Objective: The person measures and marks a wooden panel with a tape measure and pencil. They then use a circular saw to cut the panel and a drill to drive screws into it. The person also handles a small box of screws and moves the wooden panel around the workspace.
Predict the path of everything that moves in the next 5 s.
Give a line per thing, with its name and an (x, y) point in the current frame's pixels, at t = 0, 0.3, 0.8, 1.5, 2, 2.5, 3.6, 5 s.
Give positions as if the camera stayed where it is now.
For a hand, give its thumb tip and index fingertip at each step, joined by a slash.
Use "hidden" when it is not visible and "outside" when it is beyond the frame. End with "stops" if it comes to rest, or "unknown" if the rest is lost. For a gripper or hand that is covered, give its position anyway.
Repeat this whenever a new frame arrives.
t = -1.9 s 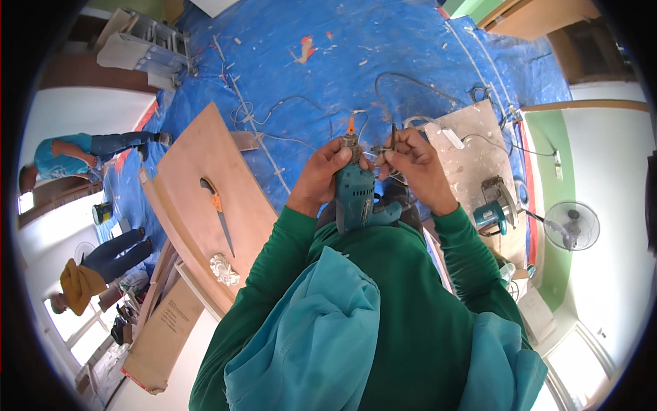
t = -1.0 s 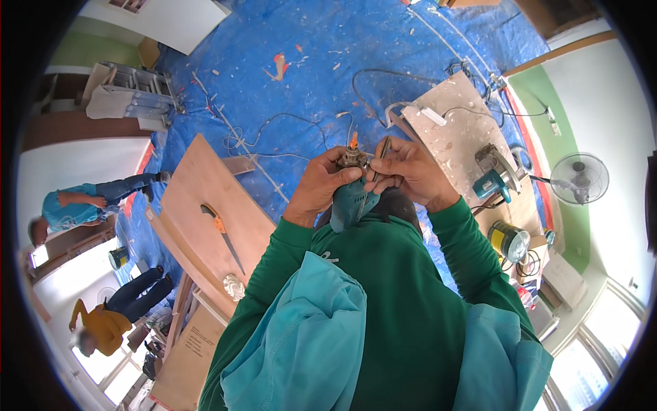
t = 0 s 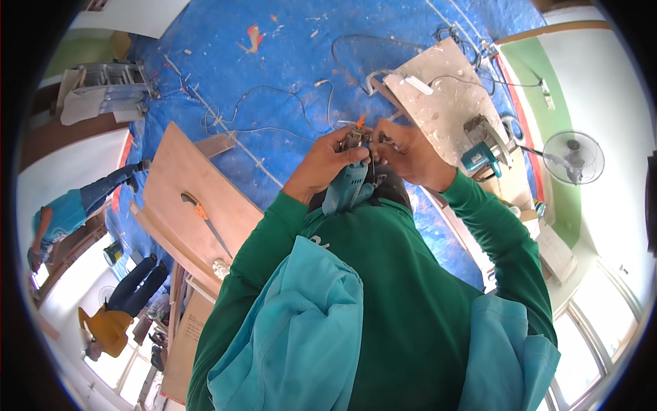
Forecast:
teal electric drill: (347, 183) (364, 172) (402, 154) (441, 150) (441, 138) (437, 122) hidden hidden
drill bit with orange collar: (360, 121) (378, 117) (415, 103) (460, 103) hidden hidden hidden hidden
dark metal driver bit: (384, 138) (418, 134) (447, 132) hidden hidden hidden hidden hidden
metal chuck key: (366, 140) (382, 131) hidden hidden hidden hidden hidden hidden
left hand: (365, 152)/(371, 137) (375, 138)/(380, 133) (421, 133)/(415, 129) (457, 132)/(452, 131) (464, 114)/(458, 119) (404, 117)/(392, 114) (244, 57)/(244, 64) outside
right hand: (374, 156)/(378, 150) (399, 153)/(396, 147) (443, 135)/(442, 137) (462, 105)/(453, 112) (452, 144)/(448, 151) (446, 128)/(446, 131) (397, 41)/(401, 47) outside

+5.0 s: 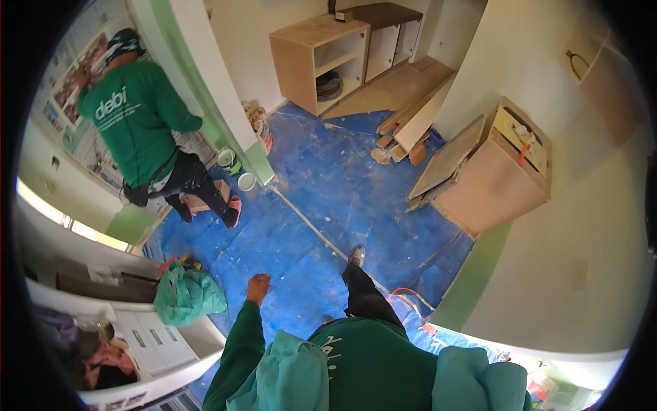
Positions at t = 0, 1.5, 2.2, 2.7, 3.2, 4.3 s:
small cardboard box of screws: (344, 15) (344, 15) (343, 16) (366, 9) (387, 17) (374, 114)
left hand: (268, 279)/(270, 281) (335, 39)/(320, 33) (345, 25)/(335, 21) (363, 21)/(360, 10) (379, 28)/(385, 16) (357, 127)/(378, 142)
right hand: (419, 355)/(425, 358) (390, 144)/(390, 147) (387, 127)/(390, 127) (386, 77)/(386, 81) (340, 121)/(335, 124) (358, 124)/(363, 128)

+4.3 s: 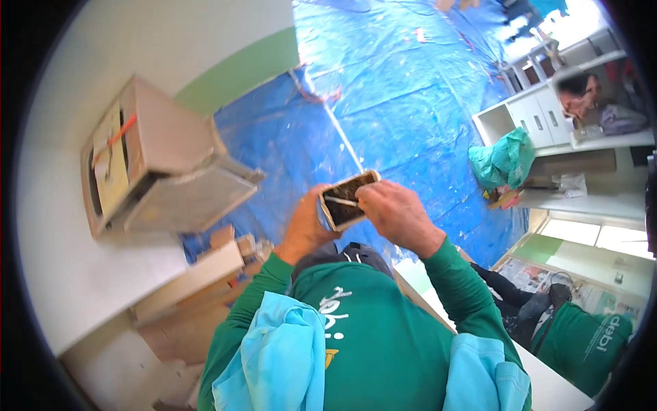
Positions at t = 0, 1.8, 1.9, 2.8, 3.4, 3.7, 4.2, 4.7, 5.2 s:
small cardboard box of screws: (349, 200) outside outside outside outside stops
left hand: (346, 228)/(331, 187) outside outside outside outside outside outside outside outside
right hand: (367, 203)/(363, 193) (496, 12)/(497, 13) (498, 10)/(499, 11) outside outside outside outside outside outside

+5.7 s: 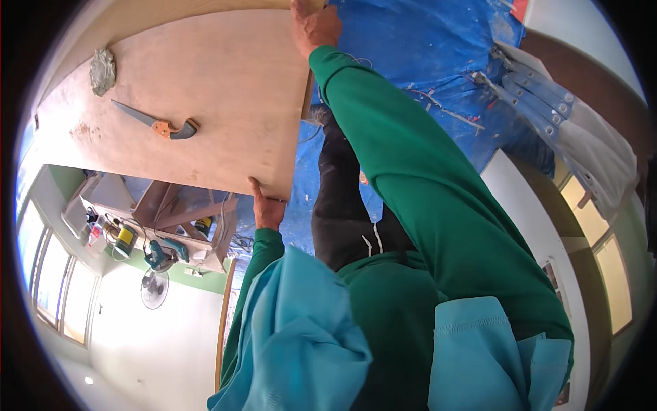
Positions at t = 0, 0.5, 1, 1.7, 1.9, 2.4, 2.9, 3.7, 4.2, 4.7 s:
large plywood panel: (190, 108) (192, 112) (187, 112) (161, 112) (169, 108) (172, 102) (174, 103) stops
left hand: (248, 180)/(266, 174) (242, 172)/(251, 166) (247, 183)/(248, 187) (247, 50)/(220, 38) (240, 49)/(215, 37) (245, 51)/(218, 38) (246, 47)/(220, 33) (256, 39)/(225, 29) (256, 43)/(223, 32) unknown
right hand: outside/(319, 12) outside/(321, 0) (301, 2)/(323, 7) (309, 8)/(327, 9) (313, 9)/(326, 7) (354, 9)/(334, 18) (303, 41)/(313, 14) outside outside outside

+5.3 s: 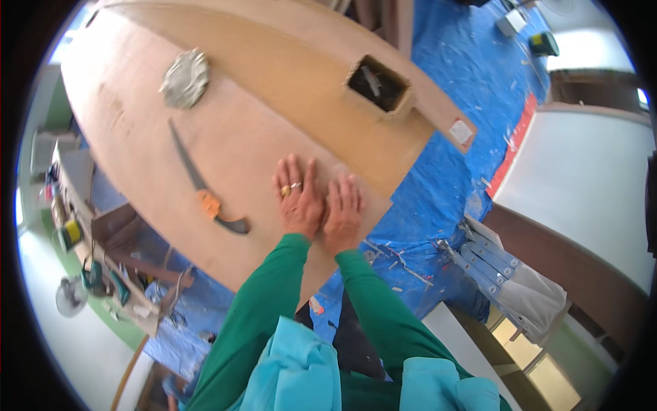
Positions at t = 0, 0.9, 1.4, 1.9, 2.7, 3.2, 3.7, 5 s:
teal electric drill: (120, 288) (120, 288) (120, 288) (135, 283) (155, 337) (264, 305) (286, 305) (347, 331)
right hand: (332, 204)/(337, 181) (349, 169)/(363, 156) (362, 198)/(376, 183) (378, 195)/(386, 181) (318, 226)/(322, 204) (307, 223)/(312, 204) (264, 353)/(283, 320) (333, 345)/(334, 347)

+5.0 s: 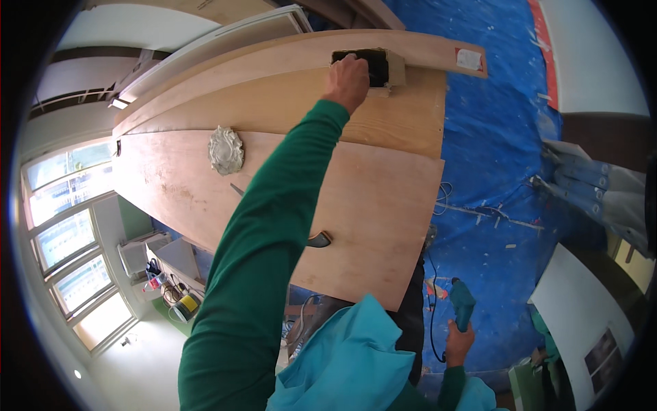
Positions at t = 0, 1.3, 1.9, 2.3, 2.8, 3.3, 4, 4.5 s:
teal electric drill: (462, 304) (466, 298) (469, 265) (413, 240) (337, 283) (332, 315) (330, 327) (342, 366)
small dark screw: hidden (424, 236) (358, 206) (326, 173) stops
left hand: (361, 68)/(361, 67) (417, 233)/(420, 232) (361, 206)/(358, 203) (356, 197)/(368, 201) (327, 239)/(346, 248) (344, 276)/(364, 287) (336, 283)/(362, 294) (348, 339)/(377, 332)
right hand: (452, 323)/(455, 325) (462, 322)/(460, 312) (473, 283)/(465, 271) (424, 260)/(410, 256) (406, 194)/(409, 192) (391, 74)/(394, 75) (398, 66)/(398, 62) (405, 289)/(401, 278)

